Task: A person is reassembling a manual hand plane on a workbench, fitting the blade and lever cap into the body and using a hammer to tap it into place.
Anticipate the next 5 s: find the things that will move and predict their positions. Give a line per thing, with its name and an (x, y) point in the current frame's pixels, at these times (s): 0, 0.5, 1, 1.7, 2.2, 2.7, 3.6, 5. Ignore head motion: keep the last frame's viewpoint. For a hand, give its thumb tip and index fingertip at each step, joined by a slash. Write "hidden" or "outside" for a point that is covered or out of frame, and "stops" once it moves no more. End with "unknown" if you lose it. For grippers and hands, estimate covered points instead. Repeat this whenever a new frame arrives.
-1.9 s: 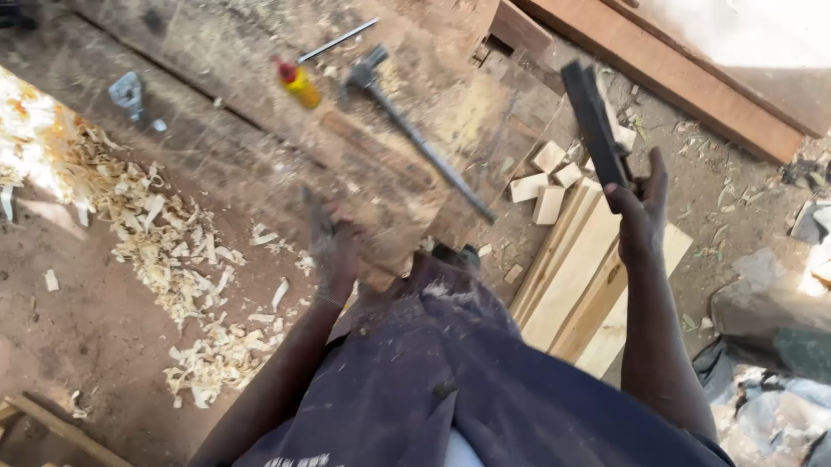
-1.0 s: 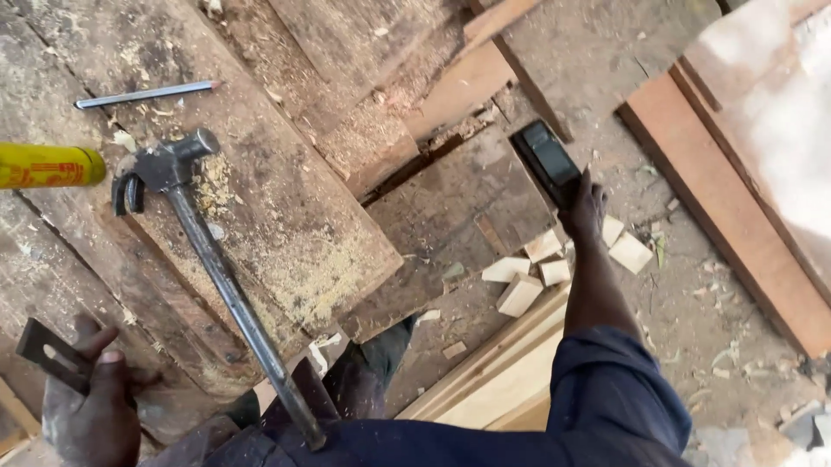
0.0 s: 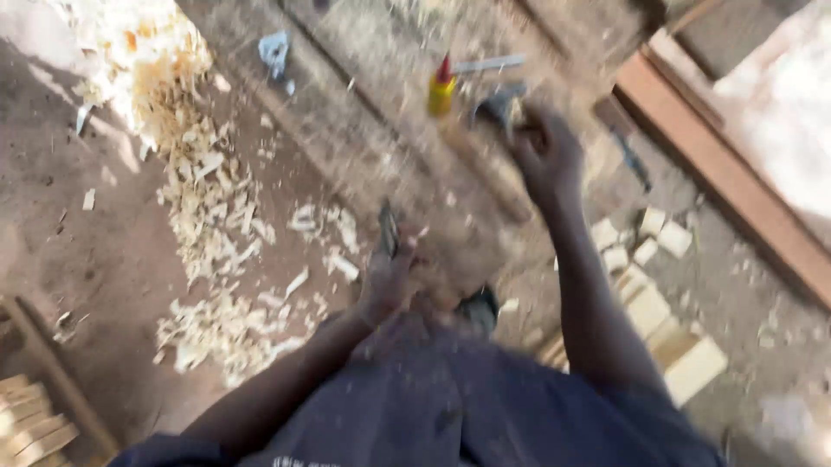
yellow bottle with red nozzle: (443, 91) (540, 98) (535, 246) (551, 236) hidden hidden hidden hidden
flat slotted plane blade: (388, 230) (331, 245) (350, 225) (350, 244) (352, 245) (341, 229) (148, 162) outside
wooden toolbox lid: (601, 182) (601, 182) (601, 182) (562, 173) (572, 185) (572, 185) hidden hidden
left hand: (412, 234)/(414, 229) (353, 246)/(357, 239) (375, 233)/(361, 218) (374, 247)/(357, 240) (372, 251)/(357, 245) (358, 238)/(346, 224) (156, 163)/(199, 167) unknown
right hand: (516, 134)/(525, 107) (540, 98)/(559, 87) (540, 238)/(545, 236) (564, 238)/(557, 227) (534, 247)/(536, 245) (470, 289)/(475, 295) (142, 218)/(150, 156) outside

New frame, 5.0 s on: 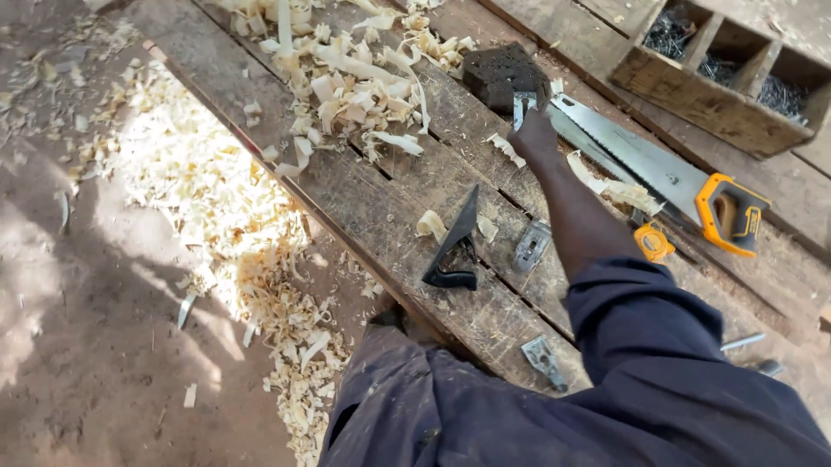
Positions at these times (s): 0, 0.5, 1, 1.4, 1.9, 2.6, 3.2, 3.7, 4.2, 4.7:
flat slotted plane blade: (525, 112) (530, 106) (514, 126) (514, 122) (516, 120) (435, 149) (510, 275) (500, 289) (486, 281) (495, 284)
metal try square: (638, 218) (638, 218) (638, 218) (638, 218) (638, 218) (638, 218) (638, 218) (638, 218) (678, 230) (725, 225)
right hand: (508, 134)/(529, 118) (535, 124)/(530, 121) (525, 136)/(517, 141) (518, 135)/(511, 140) (522, 138)/(519, 140) (454, 169)/(452, 169) (485, 302)/(499, 296) (571, 258)/(567, 255) (644, 235)/(657, 240) (747, 272)/(741, 268)

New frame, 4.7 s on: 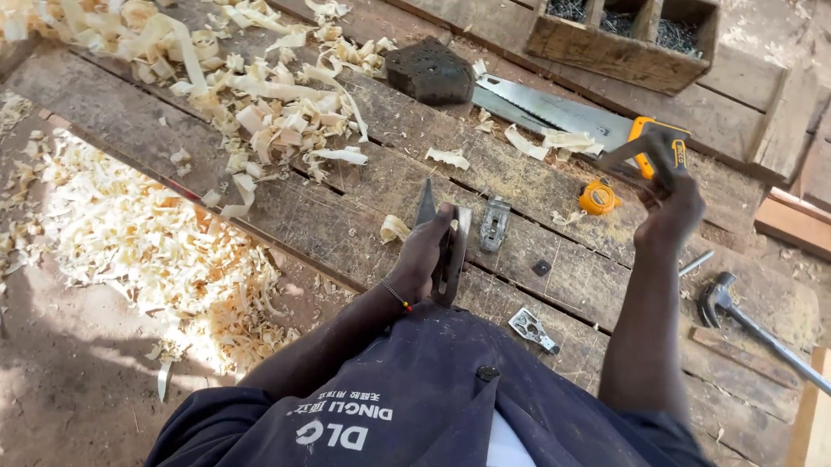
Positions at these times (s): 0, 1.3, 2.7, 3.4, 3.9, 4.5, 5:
flat slotted plane blade: (453, 253) (488, 247) stops
metal try square: (645, 149) (483, 197) stops
left hand: (448, 207)/(463, 241) (499, 211)/(497, 222) (495, 208)/(493, 226) stops
right hand: (671, 184)/(665, 182) (512, 241)/(508, 240) (506, 245)/(505, 244) (505, 246)/(506, 248) stops

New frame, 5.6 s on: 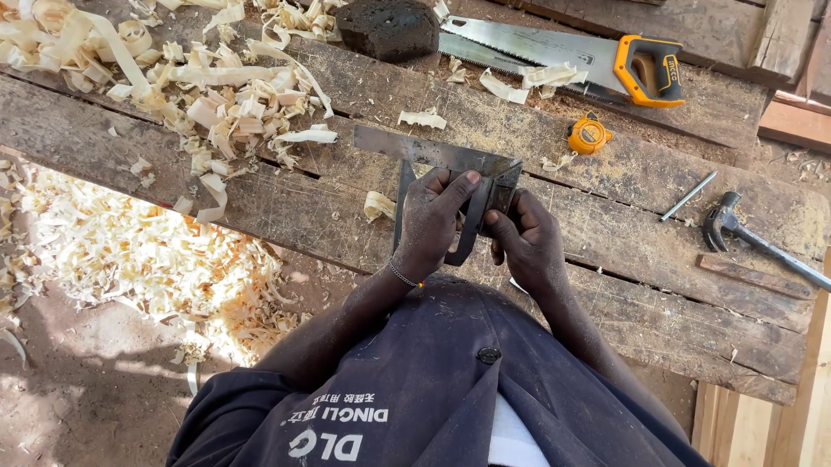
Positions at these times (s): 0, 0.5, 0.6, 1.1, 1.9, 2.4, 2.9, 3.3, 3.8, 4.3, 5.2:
flat slotted plane blade: (469, 221) (469, 221) (471, 222) (469, 222) (465, 221) (460, 214) (451, 211) (456, 199) (467, 208) (470, 238) (464, 263)
metal try square: (461, 158) (462, 156) (463, 158) (463, 157) (461, 156) (465, 147) (492, 122) stops
left hand: (475, 173)/(474, 195) (474, 173)/(475, 192) (473, 171)/(475, 190) (475, 174)/(475, 195) (475, 173)/(475, 194) (470, 171)/(472, 190) (458, 183)/(461, 193) (451, 169)/(451, 176) (447, 182)/(447, 192) (438, 203)/(433, 212) (422, 211)/(421, 221)
right hand: (489, 210)/(489, 215) (489, 211)/(490, 215) (490, 213)/(491, 215) (489, 213)/(490, 219) (484, 209)/(485, 215) (494, 197)/(493, 203) (517, 164)/(538, 153) (459, 206)/(465, 196) (480, 209)/(473, 208) (485, 237)/(475, 231) (485, 257)/(478, 255)

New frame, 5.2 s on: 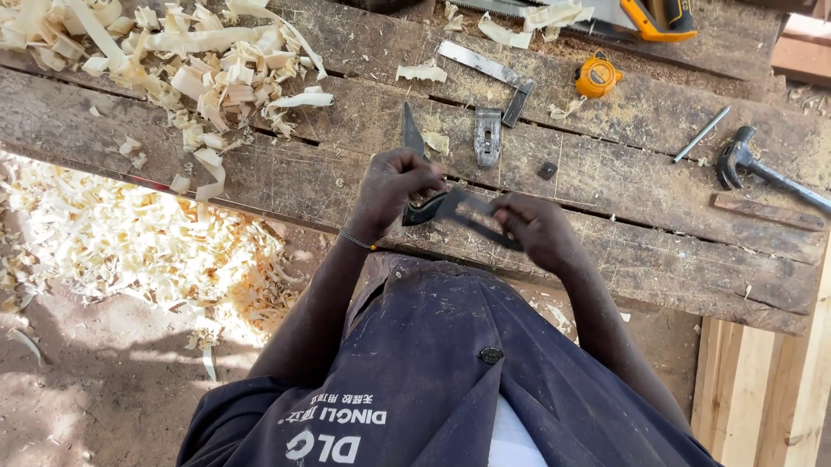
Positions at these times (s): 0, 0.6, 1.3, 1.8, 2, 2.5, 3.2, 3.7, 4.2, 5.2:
flat slotted plane blade: (480, 218) (496, 131) (455, 175) (498, 175) (488, 166) (440, 178) (430, 181) (438, 184) (442, 190) (505, 150)
metal chip breaker with screw: (487, 136) (487, 136) (409, 150) (419, 163) (411, 161) (392, 152) (413, 175) (426, 182) (431, 187) (502, 150)
left hand: (436, 165)/(435, 176) (358, 305)/(346, 291) (443, 155)/(437, 152) (414, 170)/(421, 123) (403, 168)/(412, 122) (407, 176)/(417, 120) (418, 199)/(419, 119) (432, 210)/(440, 134) (437, 215)/(446, 140) (520, 181)/(484, 124)
right hand: (501, 210)/(494, 209) (480, 149)/(503, 148) (447, 185)/(459, 167) (503, 178)/(492, 172) (511, 162)/(482, 150) (443, 207)/(445, 160) (442, 209)/(449, 161) (447, 211)/(455, 162) (447, 217)/(463, 160) (492, 210)/(479, 185)

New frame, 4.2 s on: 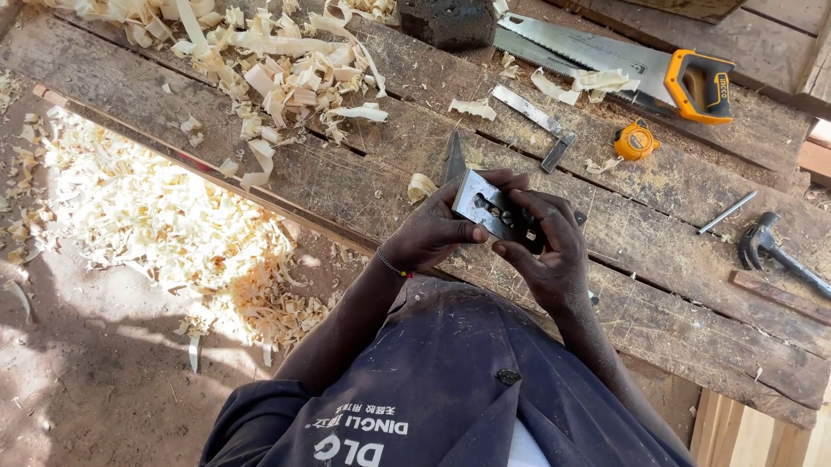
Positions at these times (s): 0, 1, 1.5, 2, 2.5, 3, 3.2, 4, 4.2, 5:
flat slotted plane blade: (496, 213) (562, 188) (568, 212) (570, 218) (573, 222) (571, 223) (569, 224) stops
metal chip breaker with screw: (487, 209) (556, 183) (559, 211) (563, 218) (565, 223) (563, 223) (560, 225) stops
left hand: (493, 234)/(510, 169) (584, 214)/(552, 159) (606, 236)/(575, 180) (604, 238)/(574, 181) (610, 241)/(575, 188) stops
right hand: (495, 240)/(519, 190) (534, 242)/(524, 217) (559, 253)/(549, 229) (567, 267)/(559, 249) (558, 271)/(551, 255) (556, 269)/(548, 254) (555, 268)/(547, 253) (547, 262)/(539, 250) (546, 261)/(538, 249) (542, 256)/(534, 247)

